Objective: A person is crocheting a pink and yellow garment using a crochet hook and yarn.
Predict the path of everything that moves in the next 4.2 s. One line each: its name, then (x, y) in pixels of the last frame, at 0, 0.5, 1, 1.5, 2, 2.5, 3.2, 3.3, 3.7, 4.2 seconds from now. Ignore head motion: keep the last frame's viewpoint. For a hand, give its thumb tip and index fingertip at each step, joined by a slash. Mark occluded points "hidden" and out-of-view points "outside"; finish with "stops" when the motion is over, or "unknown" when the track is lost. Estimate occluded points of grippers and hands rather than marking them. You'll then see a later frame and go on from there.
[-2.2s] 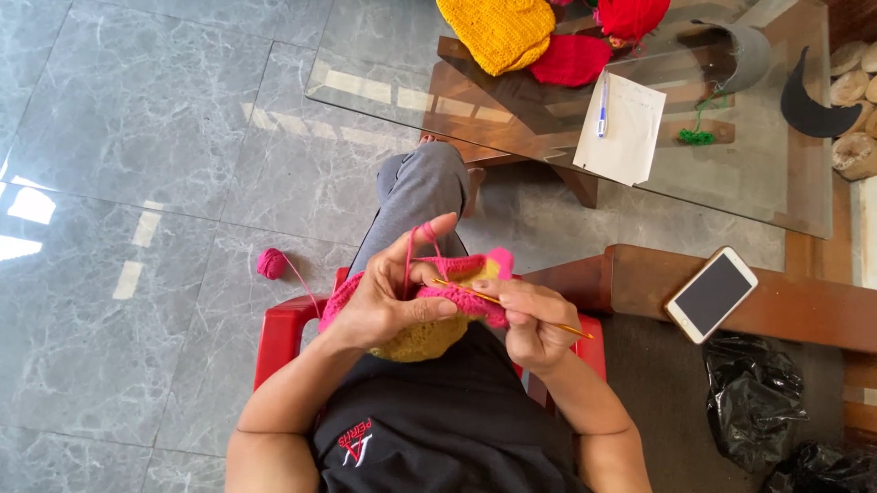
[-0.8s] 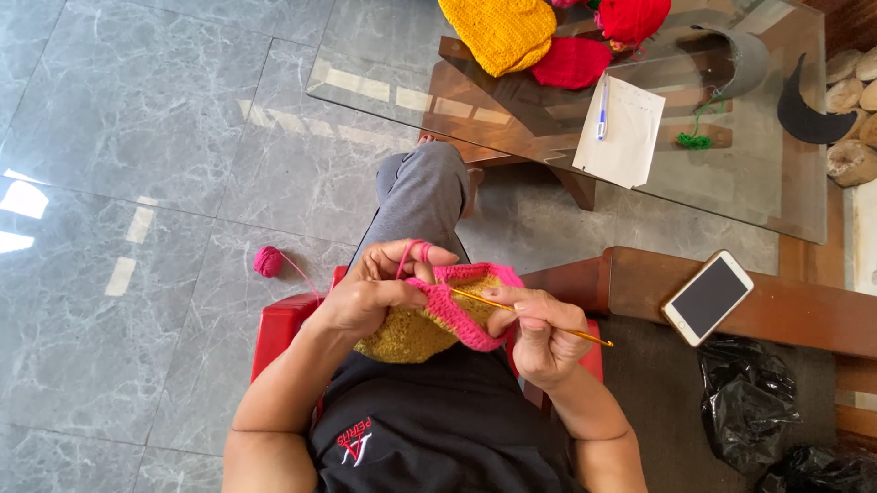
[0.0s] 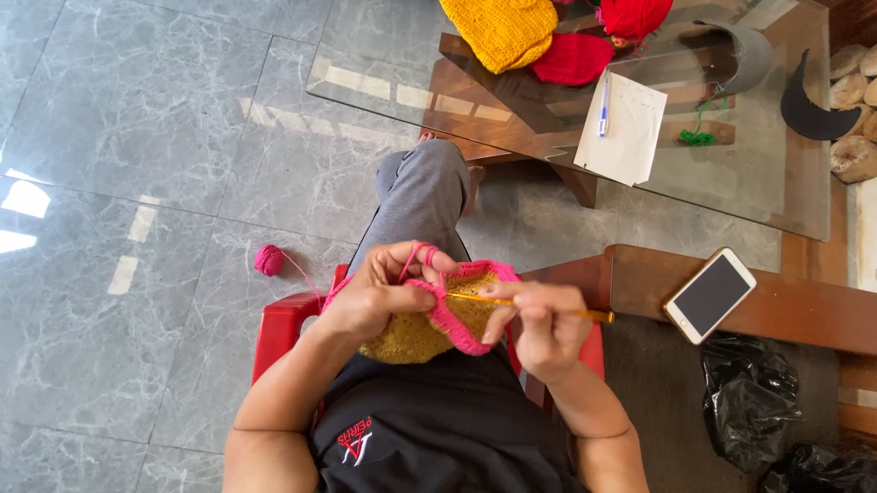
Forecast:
gold crochet hook: (528, 305) (513, 275) (514, 274) (507, 260) (511, 271) (528, 259) (522, 270) (526, 269) (537, 284) (475, 302)
left hand: (438, 304)/(450, 264) (478, 302)/(473, 246) (471, 297)/(469, 251) (475, 290)/(470, 250) (480, 299)/(475, 261) (431, 288)/(451, 209) (464, 298)/(460, 222) (461, 300)/(459, 226) (456, 297)/(456, 231) (465, 294)/(449, 220)
right hand: (541, 312)/(522, 302) (530, 270)/(515, 274) (532, 267)/(518, 271) (530, 254)/(513, 255) (525, 260)/(506, 265) (543, 249)/(527, 254) (542, 265)/(521, 262) (546, 263)/(525, 261) (552, 284)/(536, 280) (468, 310)/(465, 306)

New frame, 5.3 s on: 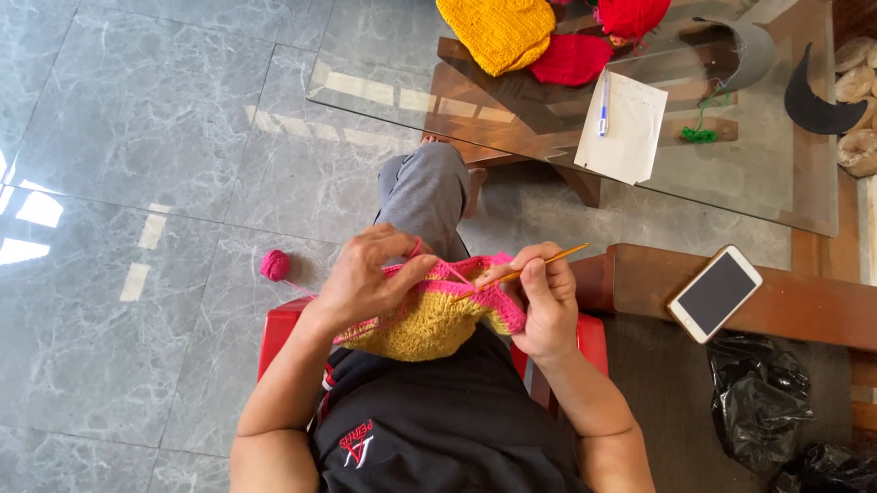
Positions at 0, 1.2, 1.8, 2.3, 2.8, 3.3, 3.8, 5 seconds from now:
pink and yellow crochet piece: (428, 314) (425, 320) (428, 323) (428, 316) (422, 316) (423, 321) (425, 319) (411, 293)
gold crochet hook: (529, 268) (525, 324) (500, 304) (497, 310) (519, 330) (526, 320) (528, 315) (428, 245)
left hand: (433, 255)/(432, 266) (453, 295)/(434, 209) (468, 299)/(444, 216) (442, 280)/(428, 212) (430, 285)/(441, 233) (434, 302)/(457, 250) (440, 299)/(455, 250) (355, 257)/(360, 274)
right hand: (537, 259)/(516, 266) (518, 332)/(510, 313) (491, 311)/(484, 299) (495, 318)/(490, 303) (519, 341)/(508, 323) (527, 323)/(509, 315) (528, 320)/(514, 310) (481, 261)/(481, 253)

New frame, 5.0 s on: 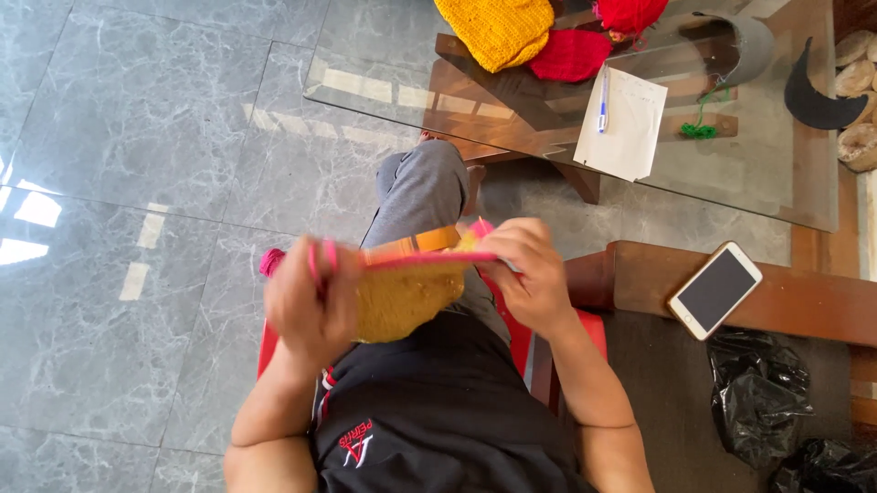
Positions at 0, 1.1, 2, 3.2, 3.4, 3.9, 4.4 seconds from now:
pink and yellow crochet piece: (408, 290) (431, 299) (424, 316) (424, 318) (426, 315) (435, 303) (432, 315)
gold crochet hook: (425, 242) (498, 265) (528, 275) (501, 281) (516, 272) (517, 276) (478, 299)
left hand: (351, 255)/(356, 271) (455, 270)/(450, 235) (445, 295)/(445, 228) (462, 292)/(458, 266) (456, 294)/(452, 267) (443, 340)/(437, 209) (464, 300)/(436, 212)
right hand: (478, 258)/(478, 250) (495, 267)/(481, 256) (542, 275)/(519, 274) (510, 285)/(492, 279) (534, 270)/(511, 269) (531, 273)/(512, 271) (471, 299)/(463, 293)

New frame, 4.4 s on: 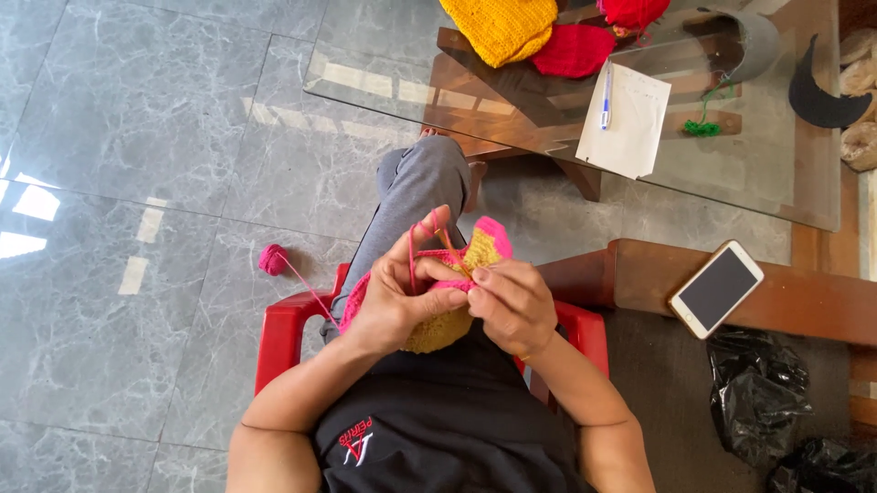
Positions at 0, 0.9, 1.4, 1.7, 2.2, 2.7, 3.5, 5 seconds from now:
gold crochet hook: (482, 299) (524, 280) (531, 275) (513, 311) (529, 309) (533, 318) (525, 324) (521, 286)
left hand: (469, 300)/(441, 211) (472, 301)/(471, 257) (431, 334)/(441, 204) (470, 301)/(415, 209) (455, 293)/(437, 205) (454, 300)/(460, 227) (429, 295)/(441, 239) (471, 317)/(459, 214)
right hand: (475, 299)/(468, 293) (535, 279)/(515, 276) (542, 268)/(524, 270) (495, 315)/(488, 306) (523, 311)/(513, 298) (530, 323)/(515, 312) (524, 334)/(512, 322) (531, 288)/(521, 278)

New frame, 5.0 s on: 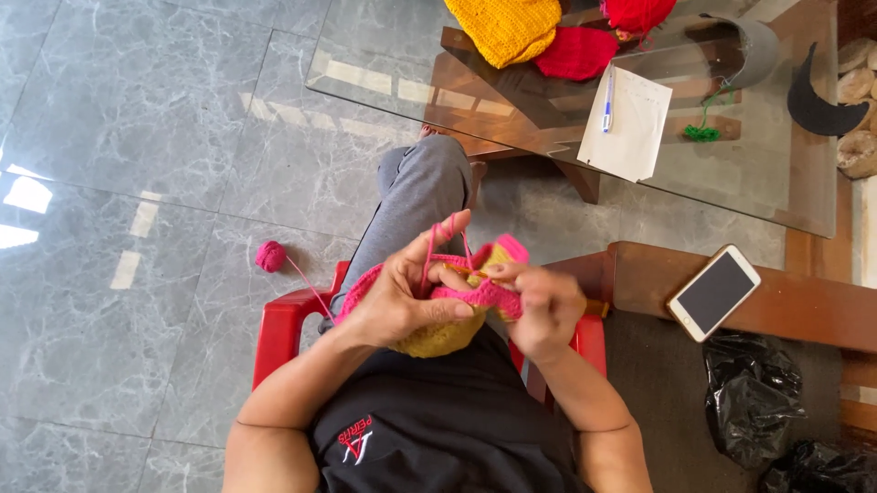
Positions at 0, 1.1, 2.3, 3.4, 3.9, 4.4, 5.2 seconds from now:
gold crochet hook: (523, 286) (486, 306) (524, 274) (484, 296) (522, 308) (543, 291) (527, 285)
left hand: (474, 317)/(463, 213) (461, 290)/(453, 224) (465, 296)/(466, 258) (476, 297)/(444, 218) (458, 292)/(453, 222) (459, 299)/(458, 241) (432, 354)/(451, 216)
right hand: (534, 288)/(524, 279) (481, 325)/(479, 312) (535, 271)/(518, 273) (474, 299)/(468, 289) (519, 317)/(512, 299) (557, 295)/(535, 290) (534, 275)/(515, 279)

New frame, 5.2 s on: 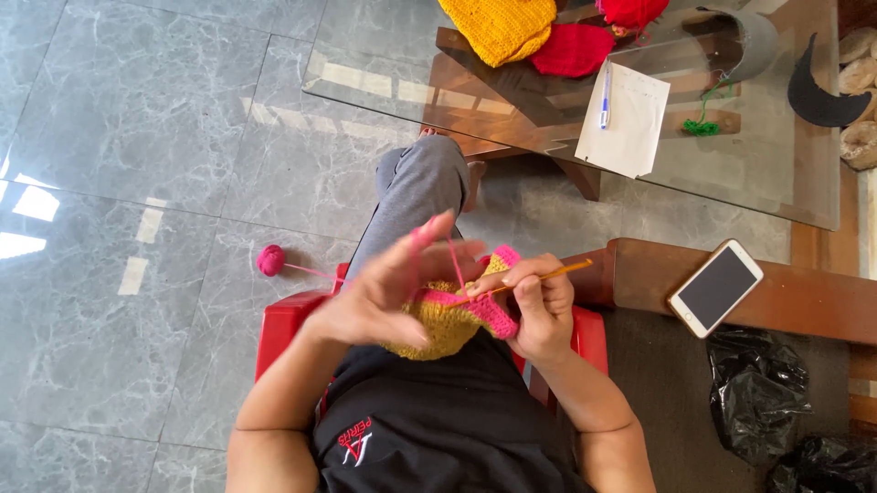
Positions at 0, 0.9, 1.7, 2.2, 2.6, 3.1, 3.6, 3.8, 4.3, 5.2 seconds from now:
gold crochet hook: (522, 283) (541, 317) (534, 290) (529, 272) (529, 282) (528, 284) (538, 303) (482, 312) (524, 328) (533, 273)
left hand: (427, 355)/(444, 217) (445, 302)/(451, 235) (446, 300)/(448, 257) (445, 284)/(443, 281) (462, 308)/(448, 199) (460, 306)/(459, 220) (457, 292)/(454, 229) (461, 281)/(442, 217) (451, 284)/(448, 251) (405, 265)/(427, 264)
right hand: (528, 274)/(511, 278) (548, 321)/(527, 308) (547, 291)/(528, 287) (549, 264)/(531, 270) (542, 277)/(526, 279) (548, 281)/(527, 276) (536, 288)/(515, 286) (483, 319)/(471, 314) (524, 339)/(514, 316) (548, 266)/(531, 272)

